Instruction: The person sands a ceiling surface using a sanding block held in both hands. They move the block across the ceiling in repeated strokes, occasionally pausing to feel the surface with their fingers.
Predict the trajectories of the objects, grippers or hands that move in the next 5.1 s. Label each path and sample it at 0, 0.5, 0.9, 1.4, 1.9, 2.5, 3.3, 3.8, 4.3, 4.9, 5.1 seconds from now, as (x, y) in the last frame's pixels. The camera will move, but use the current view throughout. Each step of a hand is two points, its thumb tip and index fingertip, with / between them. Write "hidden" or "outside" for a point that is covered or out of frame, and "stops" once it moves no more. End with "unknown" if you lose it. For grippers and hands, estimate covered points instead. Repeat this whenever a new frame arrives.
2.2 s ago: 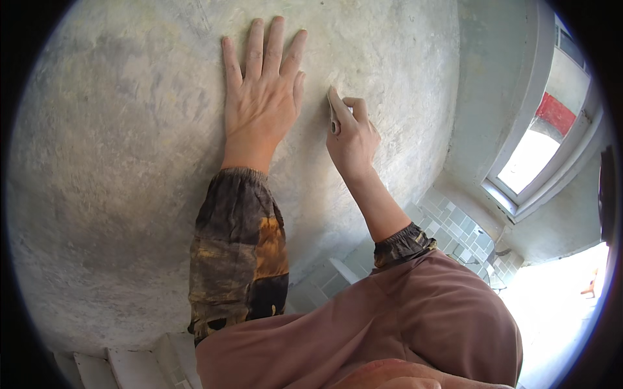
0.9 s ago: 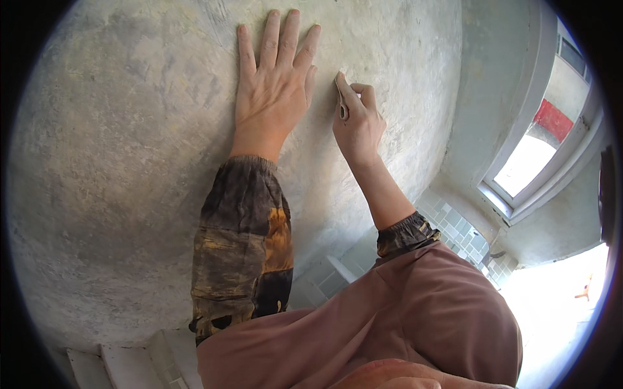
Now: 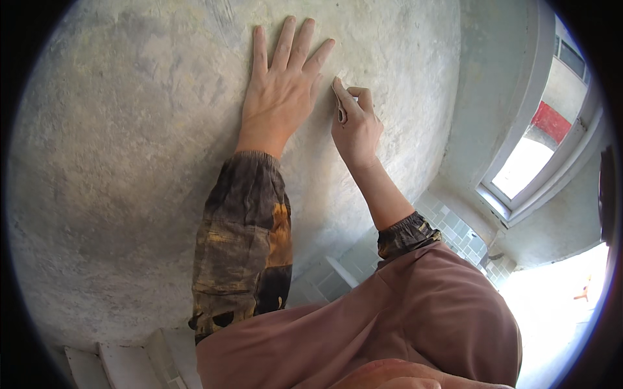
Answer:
folded red-brown sandpaper sheet with white backing: (341, 110) (343, 116) (343, 120) (350, 127) (350, 114) (351, 105) (361, 89) (366, 84) (370, 83) (370, 98) (376, 95)
right hand: (340, 109)/(334, 88) (343, 104)/(336, 85) (342, 113)/(338, 95) (352, 116)/(340, 94) (347, 111)/(343, 92) (349, 102)/(346, 80) (363, 90)/(355, 65) (368, 86)/(361, 59) (366, 77)/(362, 56) (371, 95)/(362, 72) (370, 96)/(363, 73)

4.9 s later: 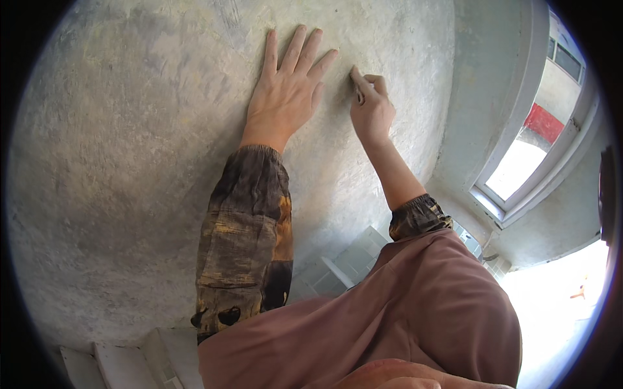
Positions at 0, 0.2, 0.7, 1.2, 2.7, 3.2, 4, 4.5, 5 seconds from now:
folded red-brown sandpaper sheet with white backing: (359, 94) (365, 92) (371, 86) (367, 86) (358, 96) (359, 97) (367, 88) (368, 86) (386, 125)
right hand: (360, 92)/(352, 70) (359, 93)/(352, 72) (370, 86)/(364, 65) (365, 87)/(357, 66) (362, 91)/(351, 71) (360, 92)/(350, 73) (370, 85)/(361, 65) (369, 85)/(360, 65) (378, 119)/(376, 103)

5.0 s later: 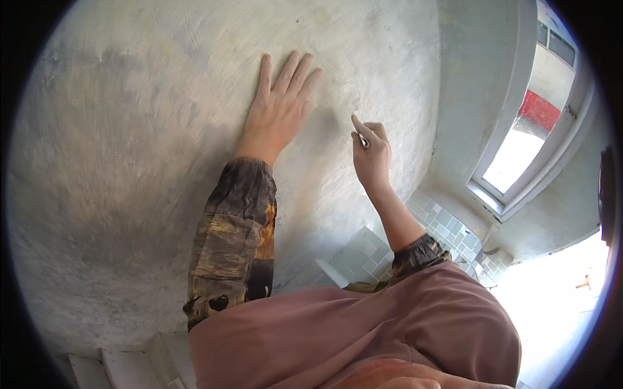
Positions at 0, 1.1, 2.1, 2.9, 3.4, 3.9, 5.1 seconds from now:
folded red-brown sandpaper sheet with white backing: (363, 139) (384, 142) (385, 143) (378, 144) (338, 110) (343, 105) (343, 104)
left hand: (311, 102)/(320, 69) (337, 117)/(344, 84) (318, 136)/(322, 99) (334, 147)/(340, 114) (326, 184)/(331, 153) (327, 183)/(335, 150) (327, 183)/(336, 151)
right hand: (355, 134)/(352, 117) (371, 134)/(374, 114) (372, 135)/(374, 115) (366, 137)/(367, 118) (339, 110)/(331, 87) (338, 97)/(334, 76) (342, 95)/(335, 74)

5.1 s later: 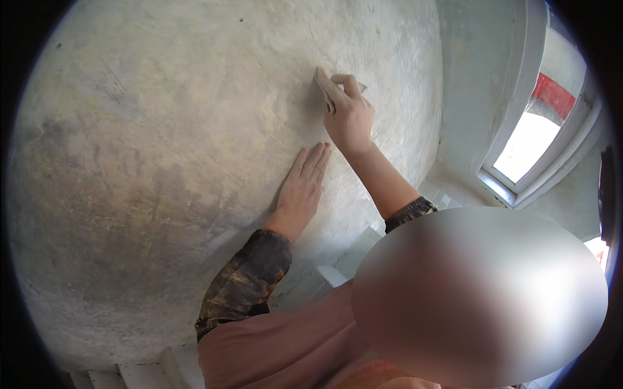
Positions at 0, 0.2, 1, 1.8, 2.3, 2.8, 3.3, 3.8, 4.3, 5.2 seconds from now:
folded red-brown sandpaper sheet with white backing: (330, 101) (329, 84) (355, 94) (364, 122) (334, 109) (332, 79) (333, 101) (373, 121) (385, 113) (370, 126)
right hand: (328, 90)/(317, 68) (334, 87)/(318, 63) (347, 91)/(343, 68) (355, 114)/(352, 95) (331, 103)/(324, 80) (336, 82)/(321, 58) (333, 88)/(319, 68) (363, 116)/(360, 100) (374, 106)/(375, 88) (361, 121)/(360, 104)

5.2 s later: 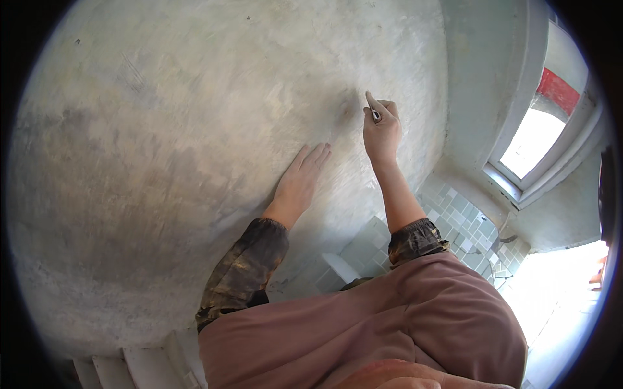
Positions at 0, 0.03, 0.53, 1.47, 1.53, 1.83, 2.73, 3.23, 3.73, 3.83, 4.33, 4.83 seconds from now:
folded red-brown sandpaper sheet with white backing: (375, 114) (376, 114) (347, 114) (345, 169) (344, 171) (341, 173) (344, 171) (322, 168) (295, 181) (295, 180) (286, 206) (273, 207)
left hand: (317, 174)/(328, 144) (316, 175)/(327, 145) (292, 187)/(292, 153) (265, 184)/(253, 149) (261, 179)/(246, 145) (260, 163)/(243, 126) (261, 186)/(247, 151) (292, 181)/(291, 146) (260, 212)/(246, 180) (263, 216)/(245, 185) (273, 207)/(272, 191) (275, 237)/(270, 206)
right hand: (366, 109)/(365, 93) (366, 108)/(366, 92) (338, 113)/(333, 95) (334, 166)/(329, 146) (332, 166)/(327, 147) (327, 168)/(322, 148) (332, 164)/(326, 144) (318, 167)/(308, 144) (292, 176)/(282, 158) (283, 182)/(279, 162) (276, 197)/(274, 180) (290, 178)/(279, 178)

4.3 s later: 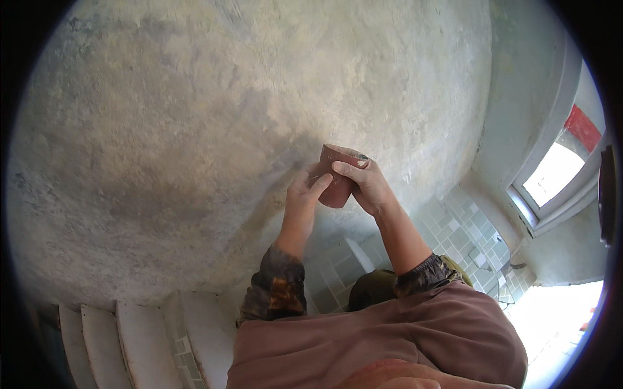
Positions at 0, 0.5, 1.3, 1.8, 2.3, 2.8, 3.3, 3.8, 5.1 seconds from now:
folded red-brown sandpaper sheet with white backing: (338, 176) (327, 172) (274, 105) (280, 68) (309, 131) (345, 133) (376, 120) (316, 195) (348, 175)
left hand: (326, 174)/(324, 160) (327, 199)/(323, 172) (279, 130)/(296, 94) (285, 96)/(304, 61) (309, 152)/(331, 126) (348, 151)/(365, 131) (376, 140)/(390, 123) (319, 213)/(331, 196) (345, 195)/(358, 180)
right hand: (335, 161)/(329, 150) (349, 148)/(336, 148) (381, 134)/(363, 128) (389, 132)/(370, 124) (430, 123)/(408, 115) (451, 122)/(431, 112) (461, 127)/(443, 114) (469, 123)/(450, 111) (392, 162)/(373, 127)

